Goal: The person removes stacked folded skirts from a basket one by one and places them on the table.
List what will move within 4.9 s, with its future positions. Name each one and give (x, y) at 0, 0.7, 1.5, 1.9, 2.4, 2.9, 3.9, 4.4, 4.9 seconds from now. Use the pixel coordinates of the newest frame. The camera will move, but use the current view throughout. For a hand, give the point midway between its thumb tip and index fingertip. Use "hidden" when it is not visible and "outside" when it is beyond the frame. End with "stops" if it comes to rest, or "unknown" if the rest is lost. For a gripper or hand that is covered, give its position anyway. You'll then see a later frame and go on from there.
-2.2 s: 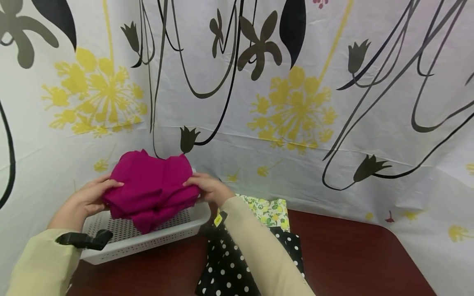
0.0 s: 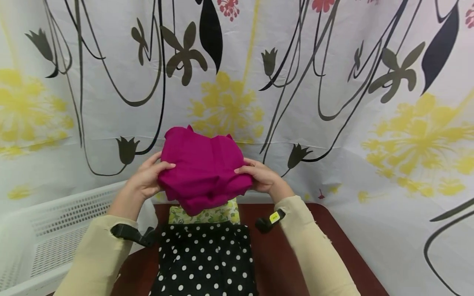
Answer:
folded magenta skirt: (204, 168) (248, 170) (280, 185) (281, 191) (281, 206) (278, 214) stops
left hand: (176, 157) (222, 160) (257, 176) (261, 186) (260, 200) (258, 211) (258, 210) (249, 205) unknown
right hand: (237, 165) (278, 172) (308, 186) (310, 193) (308, 208) (308, 217) (316, 216) (320, 202) unknown

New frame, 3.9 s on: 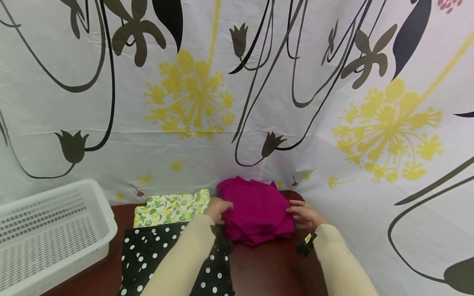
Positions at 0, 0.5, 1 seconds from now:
left hand: (233, 206) (223, 201) unknown
right hand: (292, 206) (296, 192) unknown

